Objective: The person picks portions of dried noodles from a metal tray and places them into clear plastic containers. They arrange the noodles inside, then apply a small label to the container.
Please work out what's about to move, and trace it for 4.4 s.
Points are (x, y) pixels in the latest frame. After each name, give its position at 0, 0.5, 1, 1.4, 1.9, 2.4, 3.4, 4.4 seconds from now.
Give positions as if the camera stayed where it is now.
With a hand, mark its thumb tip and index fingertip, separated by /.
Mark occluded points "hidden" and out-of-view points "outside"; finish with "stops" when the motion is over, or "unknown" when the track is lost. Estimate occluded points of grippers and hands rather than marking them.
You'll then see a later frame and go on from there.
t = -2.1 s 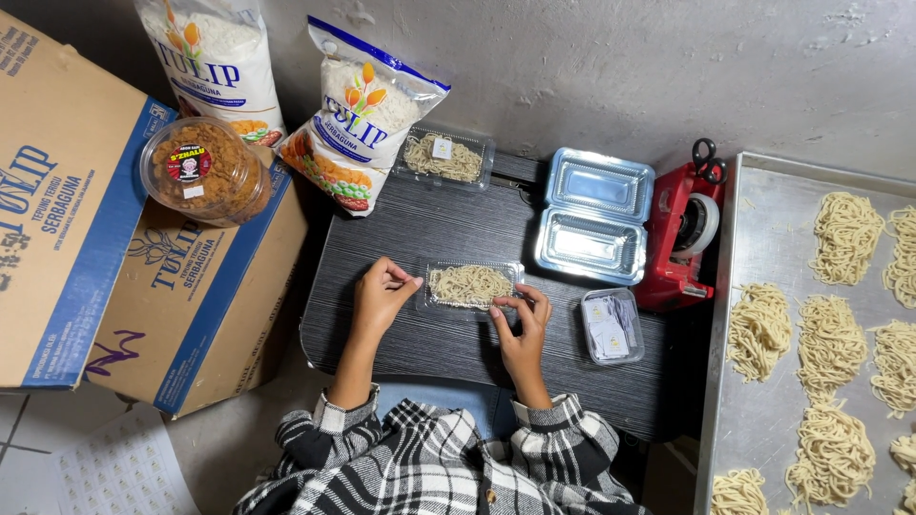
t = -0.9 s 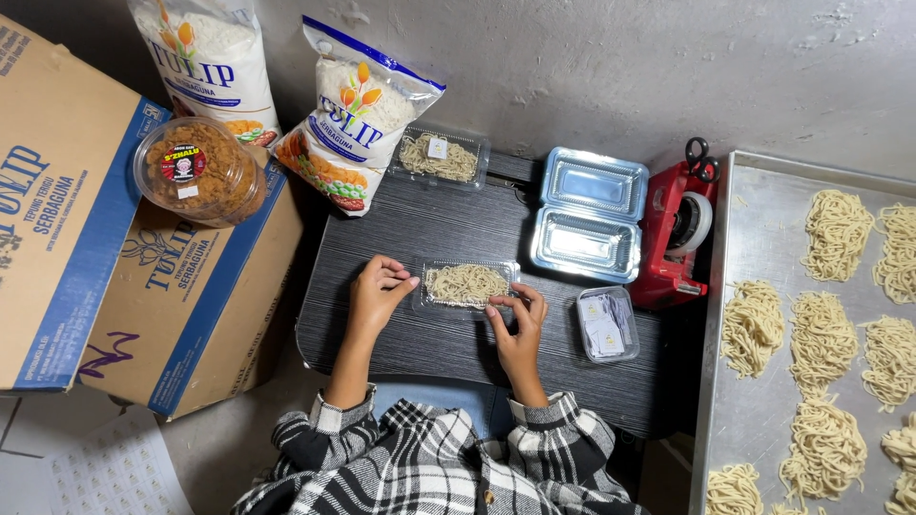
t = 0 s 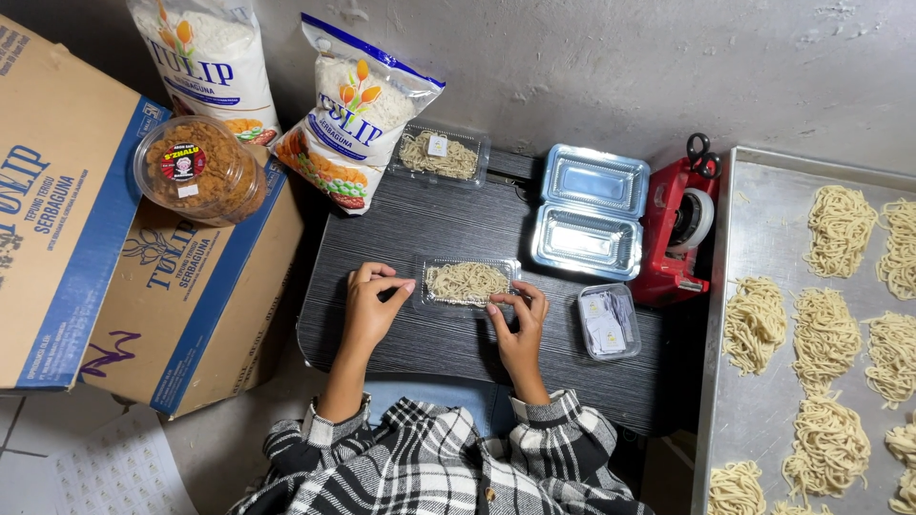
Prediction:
right hand: (487, 306)/(492, 301) (488, 306)/(492, 301) (488, 307)/(492, 301) (488, 307)/(492, 301) (515, 301)/(534, 287) (527, 287)/(521, 291) (470, 325)/(462, 322) (469, 320)/(466, 318)

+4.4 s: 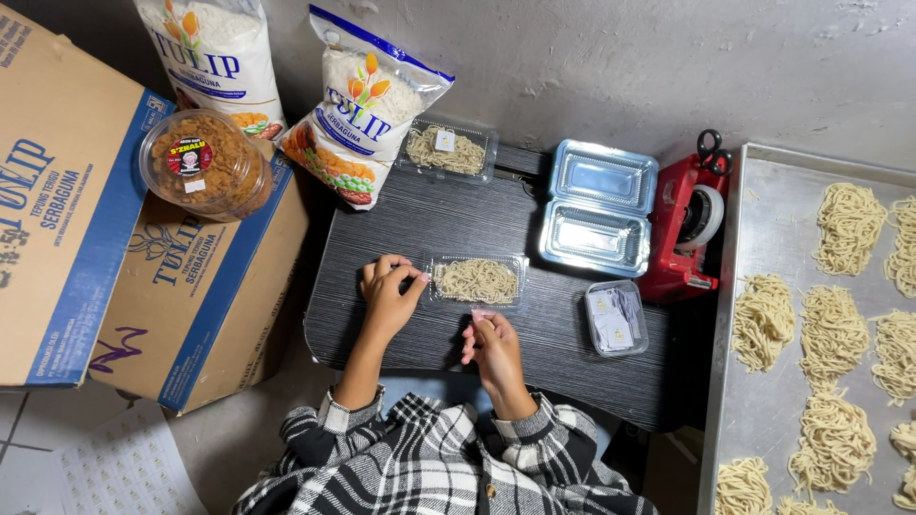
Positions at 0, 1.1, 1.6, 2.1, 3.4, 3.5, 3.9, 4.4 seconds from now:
right hand: (477, 316)/(473, 314) (478, 317)/(473, 311) (618, 337)/(634, 329) (625, 330)/(637, 324) (633, 322)/(640, 320) (631, 322)/(638, 320) (629, 321)/(636, 317) (630, 329)/(642, 317)

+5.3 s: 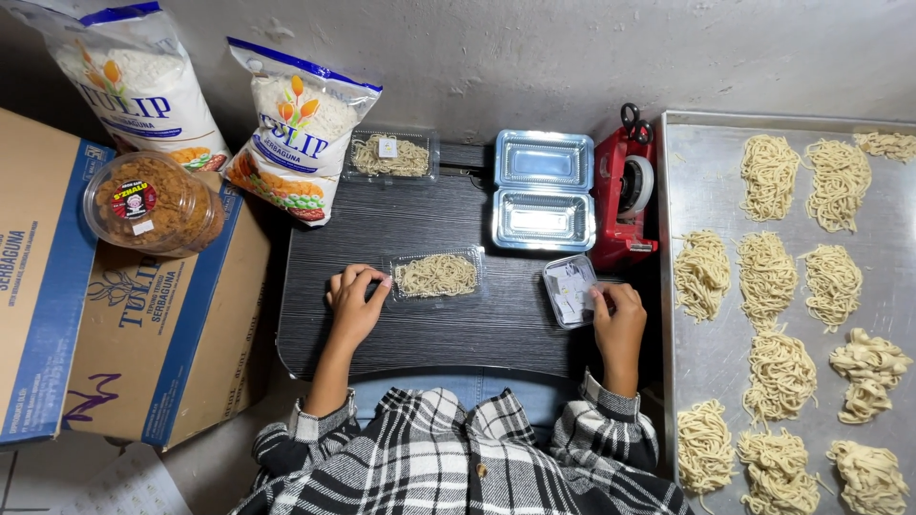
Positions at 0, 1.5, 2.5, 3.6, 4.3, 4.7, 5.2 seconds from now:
small white paper label: hidden hidden hidden (574, 307) (540, 292) (487, 282) (443, 276)
right hand: (593, 291)/(597, 292) (578, 293)/(577, 282) (570, 292)/(576, 280) (593, 304)/(601, 302) (541, 302)/(540, 286) (482, 284)/(497, 267) (437, 273)/(451, 267)

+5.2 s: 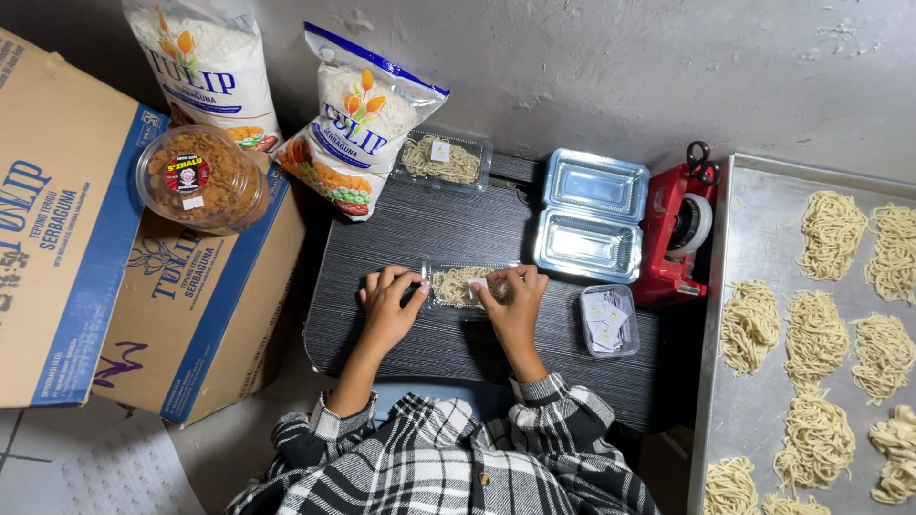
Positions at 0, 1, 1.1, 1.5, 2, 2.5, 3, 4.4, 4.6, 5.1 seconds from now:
right hand: (475, 286)/(489, 281) (472, 294)/(479, 280) (472, 294)/(480, 279) (474, 294)/(479, 281) (474, 294)/(480, 281) (481, 289)/(482, 282) (656, 306)/(657, 302) (687, 278)/(696, 280) (694, 280)/(698, 281) (694, 285)/(709, 274)

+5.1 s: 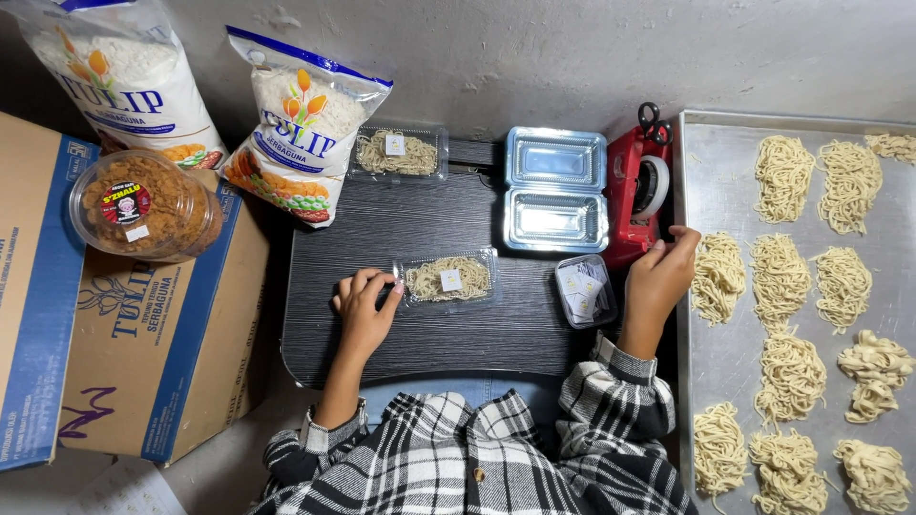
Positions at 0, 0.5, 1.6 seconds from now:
right hand: (661, 246)/(673, 233) (657, 255)/(664, 250) (654, 259)/(662, 257)

